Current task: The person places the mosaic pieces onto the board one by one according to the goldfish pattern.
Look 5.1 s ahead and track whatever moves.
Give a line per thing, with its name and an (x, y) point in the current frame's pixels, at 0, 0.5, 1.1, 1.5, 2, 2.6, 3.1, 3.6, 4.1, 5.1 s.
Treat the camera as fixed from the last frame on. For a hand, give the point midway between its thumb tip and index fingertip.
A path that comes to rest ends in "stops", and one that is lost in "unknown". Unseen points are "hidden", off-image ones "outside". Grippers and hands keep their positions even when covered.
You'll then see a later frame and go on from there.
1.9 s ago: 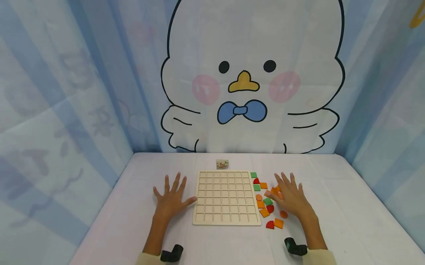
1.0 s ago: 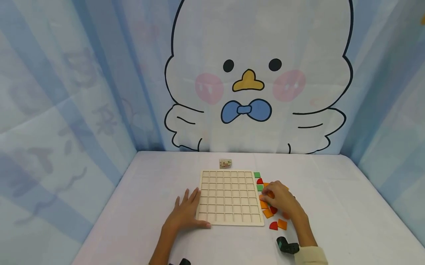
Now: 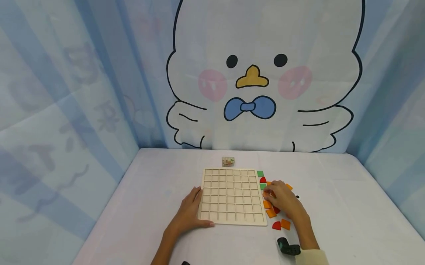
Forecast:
orange round mosaic piece: (265, 195) (265, 195) (263, 190) (257, 190) (240, 189) (220, 189) (211, 187) (207, 185) stops
right hand: (265, 194) (265, 193) (263, 189) (254, 189) (238, 188) (220, 187) (211, 185) stops

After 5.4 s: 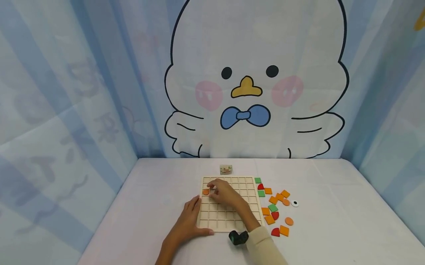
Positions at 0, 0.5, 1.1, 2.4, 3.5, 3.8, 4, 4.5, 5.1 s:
orange round mosaic piece: (286, 202) (286, 202) hidden (286, 201) (276, 196) (263, 194) (253, 194) (231, 198) (211, 204)
right hand: (210, 190) (230, 186) (262, 186) (286, 202) (276, 196) (262, 193) (253, 194) (230, 198) (211, 203)

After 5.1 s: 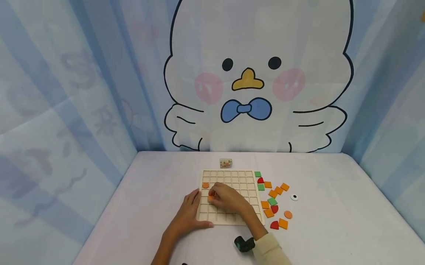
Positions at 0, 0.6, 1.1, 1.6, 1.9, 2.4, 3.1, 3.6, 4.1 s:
right hand: (211, 197) (205, 197) (206, 198) (205, 198) (206, 198) (207, 196) (225, 189) (256, 191) (279, 204)

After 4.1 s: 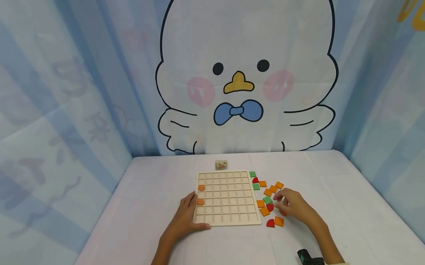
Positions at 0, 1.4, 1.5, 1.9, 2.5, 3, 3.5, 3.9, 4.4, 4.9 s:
orange round mosaic piece: hidden (283, 207) (283, 206) (275, 203) (248, 202) (223, 205) (211, 208) stops
right hand: (274, 202) (283, 207) (282, 207) (274, 203) (247, 203) (223, 205) (210, 207) stops

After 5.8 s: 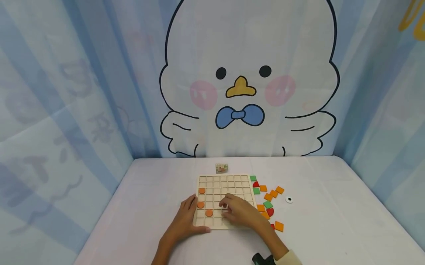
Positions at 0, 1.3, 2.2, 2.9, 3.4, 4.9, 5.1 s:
red quarter-circle mosaic piece: (256, 185) (256, 185) (256, 185) (256, 185) (257, 184) (219, 189) (218, 189)
right hand: (222, 210) (266, 205) (257, 183) (256, 184) (257, 183) (220, 189) (219, 189)

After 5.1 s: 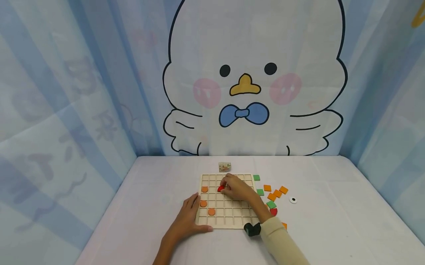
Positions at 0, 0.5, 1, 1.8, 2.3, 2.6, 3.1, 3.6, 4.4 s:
right hand: (222, 188) (221, 189) (221, 188) (221, 188) (221, 189) (223, 187) (234, 184) (254, 185) (269, 187)

